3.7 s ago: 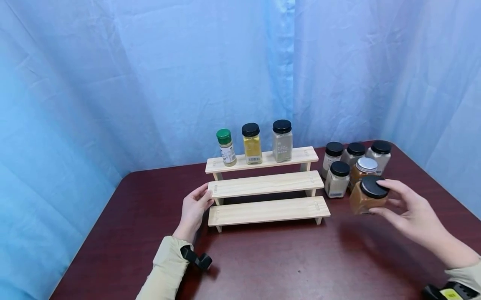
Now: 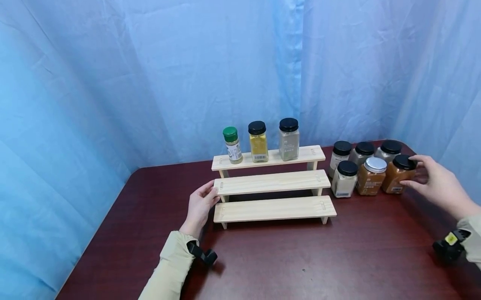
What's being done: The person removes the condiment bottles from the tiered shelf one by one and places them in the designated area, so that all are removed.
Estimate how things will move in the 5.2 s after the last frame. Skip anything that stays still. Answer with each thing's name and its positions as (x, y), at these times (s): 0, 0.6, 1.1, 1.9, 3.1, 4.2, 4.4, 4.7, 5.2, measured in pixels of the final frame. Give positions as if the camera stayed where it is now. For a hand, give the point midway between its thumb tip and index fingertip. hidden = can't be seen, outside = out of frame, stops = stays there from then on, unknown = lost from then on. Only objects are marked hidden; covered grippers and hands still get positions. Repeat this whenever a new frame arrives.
right hand: (407, 172) (413, 161) (373, 169) (322, 172) (302, 137) (290, 134) stops

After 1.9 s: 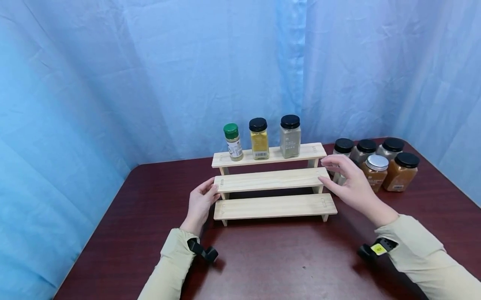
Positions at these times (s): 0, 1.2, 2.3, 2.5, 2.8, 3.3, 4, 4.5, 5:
right hand: (324, 170) (303, 135) (291, 131) (292, 131) (292, 132) (292, 133) (293, 138) (293, 141) (301, 141)

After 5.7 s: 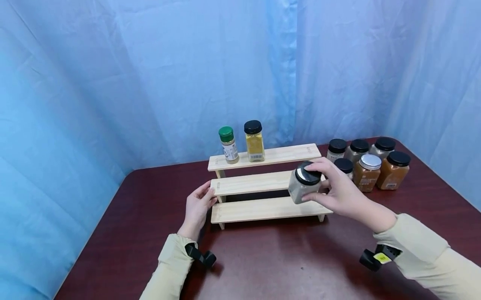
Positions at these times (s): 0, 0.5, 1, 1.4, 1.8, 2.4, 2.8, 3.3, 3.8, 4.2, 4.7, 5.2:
grey spice jar with black lid: (304, 183) (334, 197) (357, 201) (361, 199) (359, 200) (352, 198) stops
right hand: (307, 182) (338, 195) (358, 200) (364, 198) (362, 198) (357, 195) (356, 195) (356, 194) (352, 193) (356, 179) (331, 170) (300, 165)

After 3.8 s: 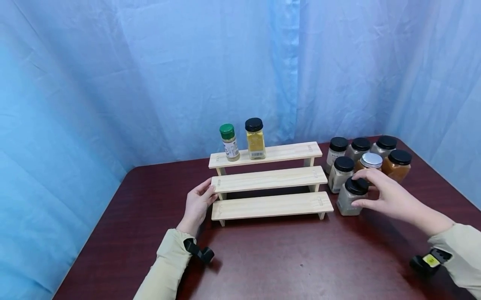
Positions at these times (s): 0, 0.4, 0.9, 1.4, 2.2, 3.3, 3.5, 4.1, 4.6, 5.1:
right hand: (353, 191) (357, 178) (332, 168) (301, 163) (276, 146) (256, 136) (256, 136) (257, 134) (259, 135) (260, 141)

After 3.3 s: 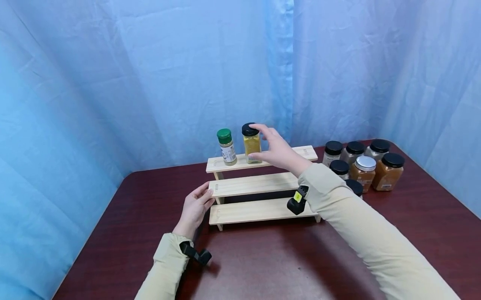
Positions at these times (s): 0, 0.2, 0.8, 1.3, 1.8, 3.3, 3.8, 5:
yellow spice jar with black lid: (252, 143) (252, 143) (252, 143) (253, 143) (253, 146) (284, 184) (316, 193) (391, 180)
right hand: (253, 140) (253, 140) (254, 138) (256, 139) (256, 145) (291, 179) (324, 187) (402, 174)

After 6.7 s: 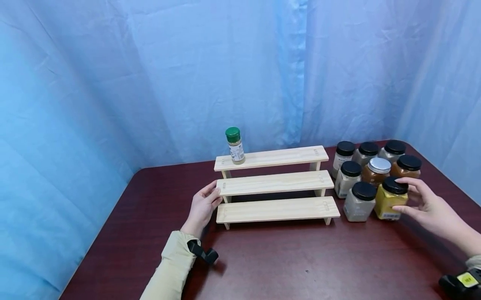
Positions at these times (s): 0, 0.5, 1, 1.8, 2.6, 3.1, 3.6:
right hand: (396, 192) (398, 194) (397, 194) (396, 194) (402, 176) (373, 174) unknown

